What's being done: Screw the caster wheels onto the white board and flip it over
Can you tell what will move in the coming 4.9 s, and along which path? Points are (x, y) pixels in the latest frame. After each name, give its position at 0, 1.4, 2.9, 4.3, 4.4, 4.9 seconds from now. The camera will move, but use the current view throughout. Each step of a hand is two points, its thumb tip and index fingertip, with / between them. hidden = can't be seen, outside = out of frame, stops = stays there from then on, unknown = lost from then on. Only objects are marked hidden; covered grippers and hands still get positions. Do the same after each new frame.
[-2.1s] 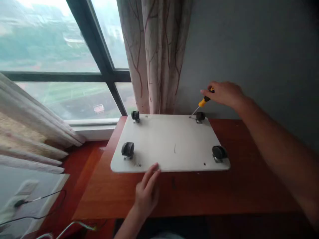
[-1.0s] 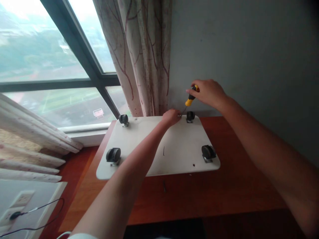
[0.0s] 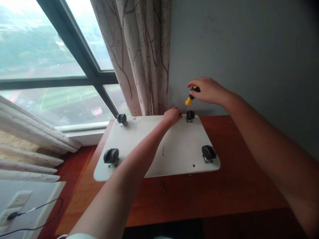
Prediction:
yellow and black screwdriver: (189, 100) (218, 180) (74, 179) (83, 175) (84, 175) (87, 178)
dark metal screw: (181, 116) (161, 187) stops
left hand: (182, 117)/(180, 114) (157, 196)/(163, 197) (77, 181)/(66, 171) (86, 177)/(73, 166) (88, 177)/(74, 166) (93, 182)/(78, 167)
right hand: (190, 93)/(185, 90) (237, 185)/(232, 171) (182, 180)/(180, 167) (182, 181)/(185, 165) stops

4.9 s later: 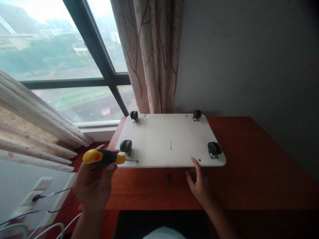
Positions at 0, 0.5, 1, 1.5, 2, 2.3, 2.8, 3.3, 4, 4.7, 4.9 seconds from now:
yellow and black screwdriver: (111, 157) (113, 157) (119, 146) (119, 146) (121, 148) (122, 147) (119, 143) (117, 146) (122, 144) (124, 144) (124, 142)
left hand: (116, 161)/(104, 149) (117, 162)/(106, 149) (118, 151)/(117, 134) (98, 144)/(119, 128) (101, 146)/(122, 139) (118, 151)/(119, 135) (117, 139)/(112, 133) (117, 141)/(110, 132) (101, 139)/(123, 129) (118, 143)/(119, 132) (110, 138)/(123, 128)

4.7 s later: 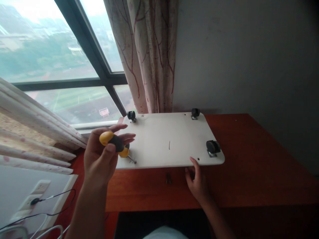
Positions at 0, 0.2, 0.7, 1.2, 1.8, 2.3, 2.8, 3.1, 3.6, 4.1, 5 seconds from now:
left hand: (112, 145)/(114, 134) (104, 140)/(118, 130) (100, 140)/(119, 128) (101, 140)/(115, 127) (101, 141)/(118, 130) (106, 143)/(120, 132) (101, 145)/(112, 132) (99, 143)/(117, 127) (101, 143)/(115, 126) (98, 143)/(115, 129) (96, 143)/(109, 125)

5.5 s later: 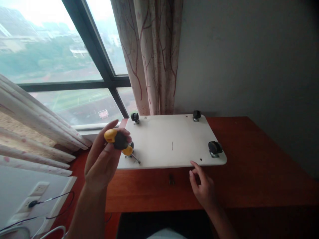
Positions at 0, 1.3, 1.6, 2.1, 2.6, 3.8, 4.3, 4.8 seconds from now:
yellow and black screwdriver: (123, 144) (95, 150) (104, 152) (113, 148) (125, 119) (139, 101) (146, 99) (144, 98)
dark metal screw: (140, 163) (142, 161) (175, 184) (174, 183) (174, 180) stops
left hand: (112, 143)/(117, 124) (96, 149)/(57, 135) (109, 150)/(76, 136) (120, 148)/(92, 132) (129, 119)/(110, 100) (143, 100)/(135, 88) (152, 101)/(147, 89) (150, 100)/(144, 87)
right hand: (192, 174)/(190, 163) (142, 164)/(141, 165) (179, 187)/(177, 188) (178, 183)/(176, 186) (190, 179)/(188, 169) (187, 176)/(191, 162) stops

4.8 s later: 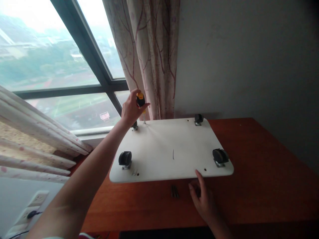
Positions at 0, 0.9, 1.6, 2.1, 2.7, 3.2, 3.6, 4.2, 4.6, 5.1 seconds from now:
left hand: (148, 105)/(141, 92) (140, 100)/(137, 91) (139, 102)/(137, 86) (140, 104)/(137, 90) (140, 105)/(133, 91) (139, 105)/(134, 91) (142, 105)/(137, 91) (141, 105)/(137, 89) (140, 105)/(135, 87) (140, 104)/(138, 88)

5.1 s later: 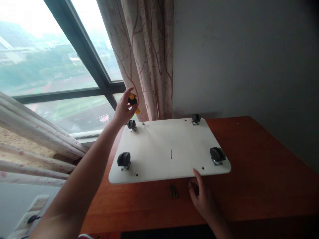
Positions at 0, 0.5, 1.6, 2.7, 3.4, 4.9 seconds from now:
yellow and black screwdriver: (134, 104) (134, 104) (132, 105) (135, 104) (135, 103) (128, 101)
left hand: (137, 106)/(134, 90) (138, 107)/(134, 90) (137, 106)/(131, 90) (138, 106)/(133, 90) (139, 107)/(133, 89) (133, 104)/(124, 87)
right hand: (191, 185)/(192, 170) (191, 185)/(191, 171) (191, 185)/(192, 171) (191, 185)/(191, 171) (190, 185)/(192, 170) (142, 123)/(142, 123)

